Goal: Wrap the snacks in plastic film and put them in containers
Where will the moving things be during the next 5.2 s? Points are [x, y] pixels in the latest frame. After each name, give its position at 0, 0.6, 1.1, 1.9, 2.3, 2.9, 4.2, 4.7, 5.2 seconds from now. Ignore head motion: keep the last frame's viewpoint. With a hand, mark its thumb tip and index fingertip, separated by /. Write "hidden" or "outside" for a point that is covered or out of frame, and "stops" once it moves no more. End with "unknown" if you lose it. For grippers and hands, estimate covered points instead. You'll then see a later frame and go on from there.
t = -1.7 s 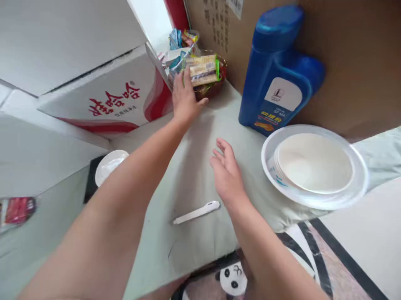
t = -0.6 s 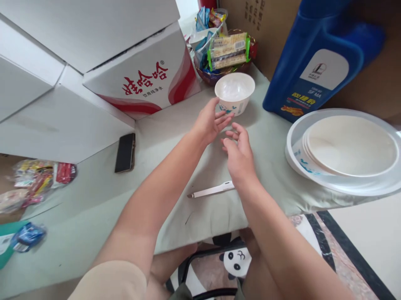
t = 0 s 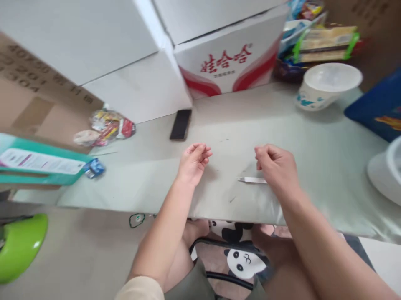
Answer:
white rectangular container: hidden [110, 116] [110, 116] [106, 116] [98, 120] [73, 138] [186, 176] [193, 179] [176, 173]
leaf-print paper cup: hidden [111, 103] [111, 103] [109, 104] [100, 106] [76, 120] [206, 168] [212, 169] [207, 166]
bunch of red, yellow and green snack bars: hidden hidden [84, 120] [111, 106] [103, 108] [82, 124] [208, 153] [218, 151] [210, 153]
left hand: [204, 142]/[202, 145] [110, 167]/[117, 160] [96, 169]/[102, 156] [105, 165]/[109, 154] [107, 163]/[111, 153] [105, 166]/[107, 160] [187, 162]/[183, 150] [197, 159]/[193, 152] [177, 144]/[177, 145]
right hand: [253, 148]/[260, 164] [142, 174]/[153, 181] [108, 147]/[108, 146] [113, 122]/[118, 117] [105, 123]/[109, 118] [88, 134]/[90, 134] [223, 180]/[221, 187] [229, 158]/[224, 145] unknown

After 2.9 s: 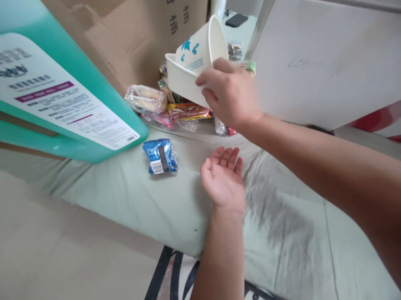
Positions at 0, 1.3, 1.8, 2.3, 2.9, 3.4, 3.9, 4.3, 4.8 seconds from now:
white rectangular container: [187, 82] outside outside outside outside outside outside outside outside
leaf-print paper cup: [202, 48] outside outside outside outside outside outside outside outside
small green candies in plastic wrap: hidden [383, 214] [393, 212] outside [312, 186] stops
bunch of red, yellow and green snack bars: [244, 67] outside outside outside outside hidden hidden hidden hidden
left hand: [206, 158]/[220, 151] outside outside outside [325, 186]/[337, 180] [387, 248]/[394, 245] outside outside outside/[368, 199]
right hand: [208, 89]/[198, 87] outside outside unknown

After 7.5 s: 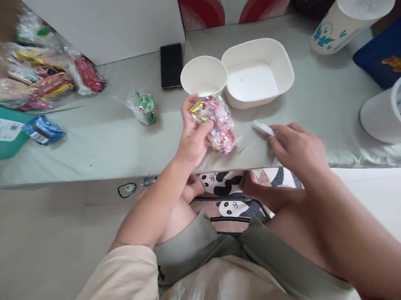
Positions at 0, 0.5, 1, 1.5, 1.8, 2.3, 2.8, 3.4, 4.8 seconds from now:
bunch of red, yellow and green snack bars: [214, 123] [226, 139] [224, 137] [225, 140] [237, 137] [237, 140] [243, 142] [228, 137] [225, 147]
white utility knife: [268, 131] [292, 134] stops
clear plastic film sheet: [214, 123] [225, 135] [224, 135] [212, 132] [222, 136] [218, 143] [234, 130] [217, 128] [220, 150]
left hand: [214, 118]/[202, 99] [222, 143]/[222, 124] [218, 136]/[217, 127] [183, 105]/[179, 118] [173, 102]/[170, 113] [191, 115]/[189, 117] [209, 117]/[208, 124] [187, 92]/[183, 115] unknown
right hand: [271, 137]/[266, 131] [238, 153]/[232, 139] [254, 149]/[247, 153] [263, 147]/[256, 153] [282, 135]/[270, 132] [264, 140]/[261, 143] [285, 109]/[278, 108] [245, 137]/[238, 131] [257, 131]/[257, 107]

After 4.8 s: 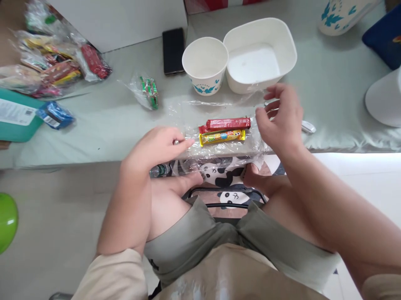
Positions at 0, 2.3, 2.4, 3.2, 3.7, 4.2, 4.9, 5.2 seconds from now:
bunch of red, yellow and green snack bars: [224, 131] outside [293, 14] [250, 61] stops
clear plastic film sheet: [219, 133] [227, 127] [228, 127] [230, 126] stops
right hand: [255, 113]/[257, 88] [264, 34]/[270, 16] [251, 56]/[261, 31] [265, 70]/[261, 58] [258, 102]/[261, 99] [259, 92]/[259, 79] [281, 76]/[266, 83] [301, 79]/[295, 62]

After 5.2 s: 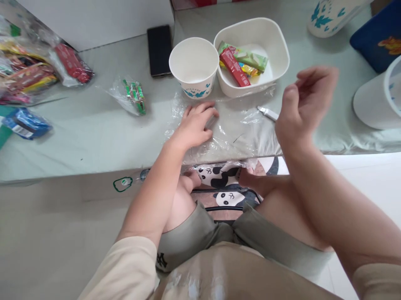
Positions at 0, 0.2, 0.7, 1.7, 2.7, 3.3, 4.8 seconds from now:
clear plastic film sheet: [222, 129] [224, 131] [226, 140] [225, 124] [227, 125] [228, 124] [221, 149]
left hand: [205, 131]/[219, 117] [204, 128]/[219, 118] [217, 161]/[216, 151] [204, 150]/[214, 148] [178, 141]/[190, 147] [183, 138]/[187, 137] [187, 120]/[187, 123]
right hand: [294, 88]/[288, 71] [247, 141]/[242, 144] [245, 139]/[236, 121] [240, 162]/[238, 162] [274, 117]/[276, 119] [272, 125]/[285, 97] [254, 130]/[258, 134]

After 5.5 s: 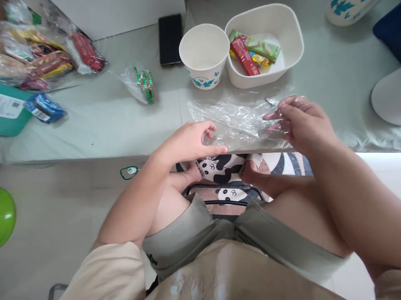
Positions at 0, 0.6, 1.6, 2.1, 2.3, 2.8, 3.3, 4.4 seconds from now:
clear plastic film sheet: [237, 121] [233, 114] [232, 123] [223, 123] [226, 121] [222, 121] [232, 128] [223, 137]
left hand: [223, 152]/[216, 135] [197, 97]/[197, 101] [190, 112]/[188, 116] [209, 130]/[202, 119] [199, 140]/[217, 115] [183, 133]/[199, 112] [200, 148]/[206, 148] unknown
right hand: [271, 106]/[279, 110] [279, 101]/[278, 109] [271, 120]/[273, 106] [240, 151]/[236, 121] [242, 151]/[236, 121] [245, 150]/[237, 124] [240, 142]/[231, 137] [234, 153]/[230, 146]

